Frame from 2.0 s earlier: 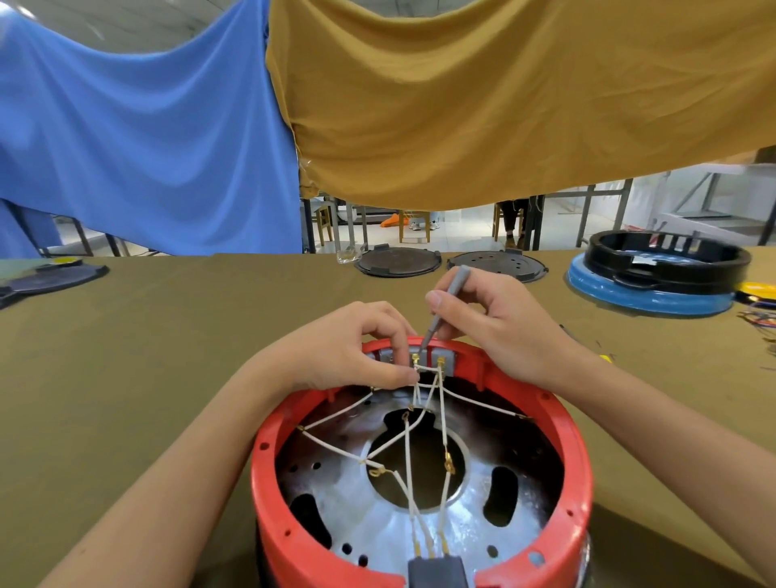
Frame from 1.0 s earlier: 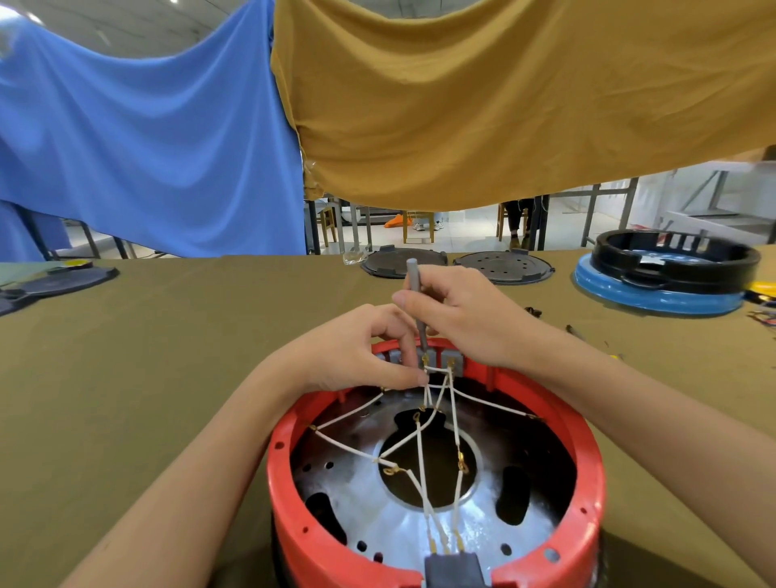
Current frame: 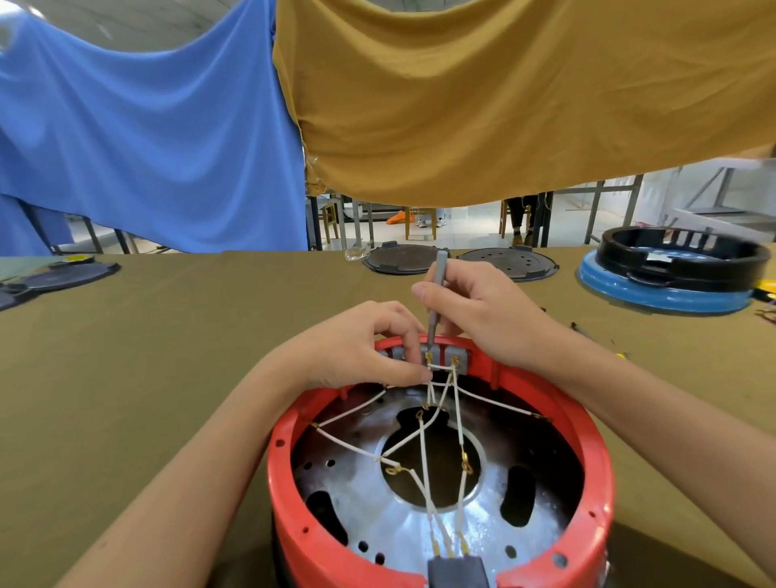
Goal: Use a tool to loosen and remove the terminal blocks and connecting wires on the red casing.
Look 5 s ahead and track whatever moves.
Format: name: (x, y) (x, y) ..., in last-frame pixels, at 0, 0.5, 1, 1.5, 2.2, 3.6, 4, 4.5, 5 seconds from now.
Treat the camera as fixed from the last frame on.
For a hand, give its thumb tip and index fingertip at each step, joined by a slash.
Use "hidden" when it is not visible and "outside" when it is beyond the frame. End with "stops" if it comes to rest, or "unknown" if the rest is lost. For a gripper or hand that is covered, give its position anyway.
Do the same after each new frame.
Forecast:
right hand: (413, 283)/(424, 305) (415, 294)/(421, 313) (417, 288)/(431, 308) (423, 282)/(431, 304) (425, 281)/(433, 310) (416, 288)/(429, 318) (430, 268)/(433, 305) (419, 281)/(433, 315) (421, 275)/(430, 307)

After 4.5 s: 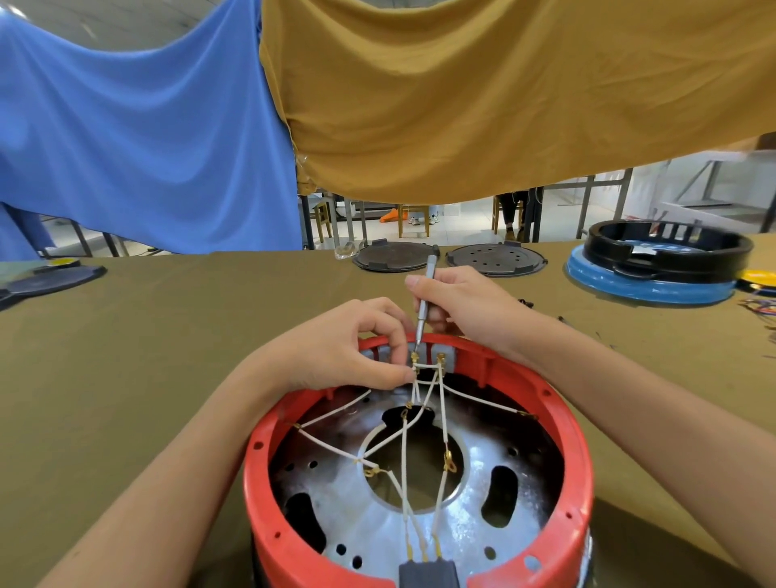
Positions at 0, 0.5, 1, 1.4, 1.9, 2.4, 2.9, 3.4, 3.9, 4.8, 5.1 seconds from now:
grey metal pry tool: (426, 299) (426, 292) (428, 298) (429, 299) (427, 303) (423, 307) (441, 288) (443, 306) (438, 300) (440, 310) (448, 309)
white wire with four brass clips: (441, 387) (442, 387) (442, 387) (442, 388) (442, 390) (440, 390) (439, 391) (428, 385) (421, 380) (427, 384) (426, 385)
left hand: (416, 378)/(400, 377) (417, 377)/(401, 376) (418, 377)/(403, 376) (419, 379)/(403, 377) (422, 380)/(404, 377) (422, 380)/(404, 379) (423, 369)/(422, 361) (416, 371)/(422, 361) (414, 365)/(406, 366) (418, 365)/(416, 366) (420, 366)/(418, 364)
right hand: (403, 278)/(417, 312) (404, 272)/(413, 303) (407, 273)/(414, 310) (413, 270)/(413, 307) (401, 285)/(410, 320) (404, 281)/(411, 316) (426, 263)/(423, 294) (427, 292)/(430, 314) (421, 288)/(422, 306) (415, 307)/(418, 327) (421, 299)/(440, 327)

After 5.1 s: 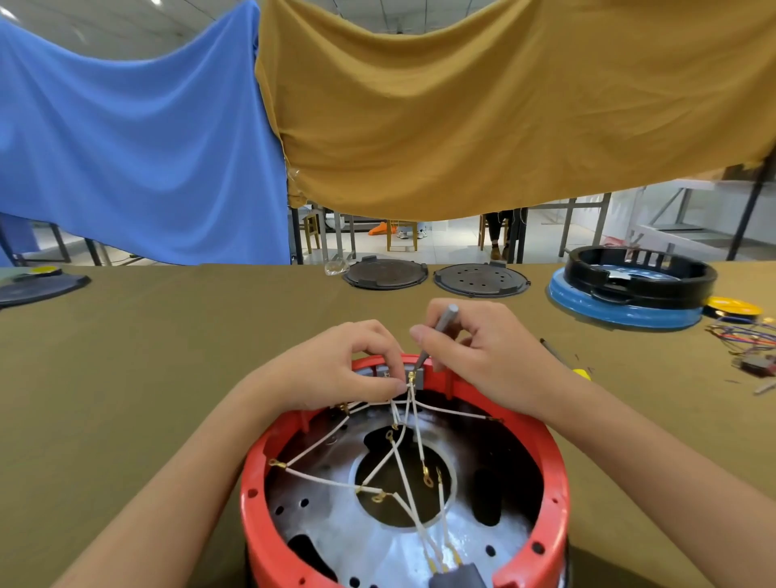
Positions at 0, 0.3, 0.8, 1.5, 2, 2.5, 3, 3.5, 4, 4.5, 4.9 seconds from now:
right hand: (411, 325)/(428, 352) (414, 329)/(435, 356) (415, 327)/(430, 355) (413, 309)/(426, 339) (422, 306)/(428, 334) (421, 308)/(428, 335) (420, 300)/(426, 335) (415, 311)/(428, 349) (422, 300)/(426, 337) stops

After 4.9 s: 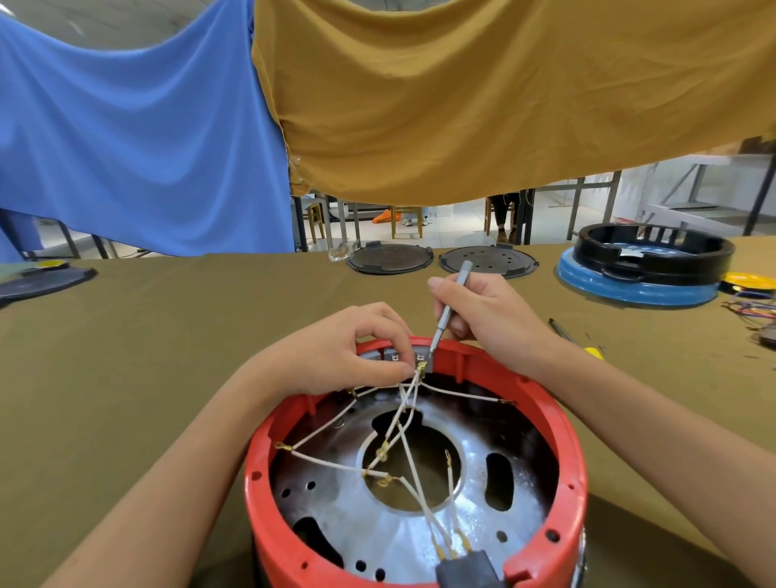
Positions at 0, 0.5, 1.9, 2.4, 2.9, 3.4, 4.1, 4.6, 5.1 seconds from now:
grey metal pry tool: (450, 306) (450, 306) (487, 272) (482, 280) hidden hidden (454, 299) (457, 304) (464, 309)
round red casing: (416, 473) (417, 473) (415, 464) (415, 464) (415, 464) (415, 464) (430, 452) (438, 452) (438, 454)
white wire with four brass clips: (410, 389) (412, 391) (424, 264) (436, 254) (541, 287) (536, 344) hidden hidden hidden
left hand: (420, 372)/(419, 375) (418, 370)/(417, 374) (409, 305)/(416, 282) (380, 281)/(391, 270) (392, 337)/(407, 318) (395, 324)/(396, 318) (364, 363)/(380, 345) (368, 358)/(381, 336) (389, 351)/(397, 334)
right hand: (430, 276)/(434, 317) (429, 278)/(432, 319) (456, 265)/(443, 274) (443, 270)/(435, 280) (531, 276)/(521, 287) (537, 289)/(529, 293) (444, 280)/(432, 304) (448, 288)/(436, 314) (443, 312)/(443, 319)

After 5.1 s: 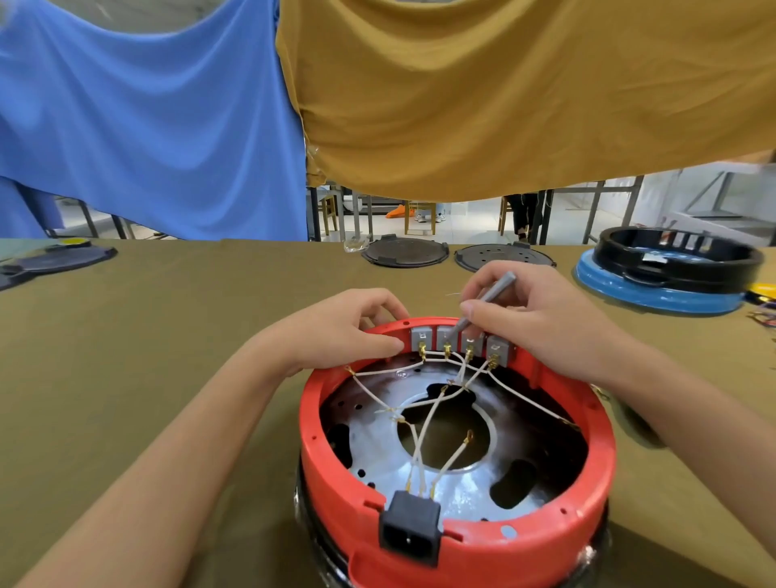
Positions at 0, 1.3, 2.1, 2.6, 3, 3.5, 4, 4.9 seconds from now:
grey metal pry tool: (484, 302) (459, 313) (455, 308) stops
left hand: (405, 340)/(413, 325) (429, 361)/(413, 332) stops
right hand: (463, 304)/(463, 311) (436, 310)/(448, 328) (433, 298)/(444, 318) (436, 291)/(445, 314) (435, 291)/(445, 315) (437, 296)/(445, 316) (440, 291)/(446, 313) (437, 287)/(448, 319)

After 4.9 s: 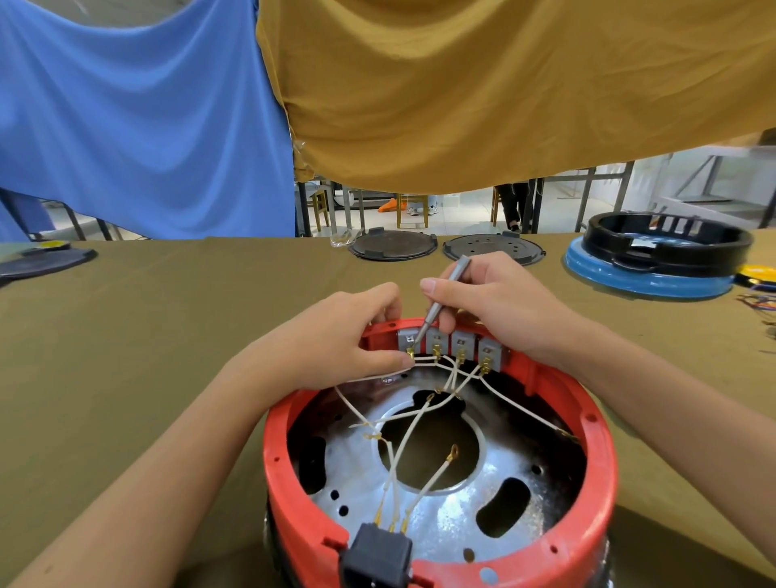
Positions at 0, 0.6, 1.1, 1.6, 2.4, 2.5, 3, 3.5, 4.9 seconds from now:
grey metal pry tool: (443, 298) (440, 298) (440, 297) (441, 306) (460, 298) stops
left hand: (414, 360)/(395, 330) (416, 361)/(396, 330) (417, 361)/(397, 329) (419, 364)/(404, 328) (415, 370)/(421, 362) (417, 375)/(417, 370) (425, 372)/(424, 371) stops
right hand: (417, 279)/(430, 312) (414, 278)/(439, 317) (414, 277)/(443, 320) (416, 284)/(431, 317) (435, 281)/(446, 312) (431, 285)/(445, 315) (429, 291)/(440, 317) (426, 280)/(441, 312) (430, 280)/(442, 309)

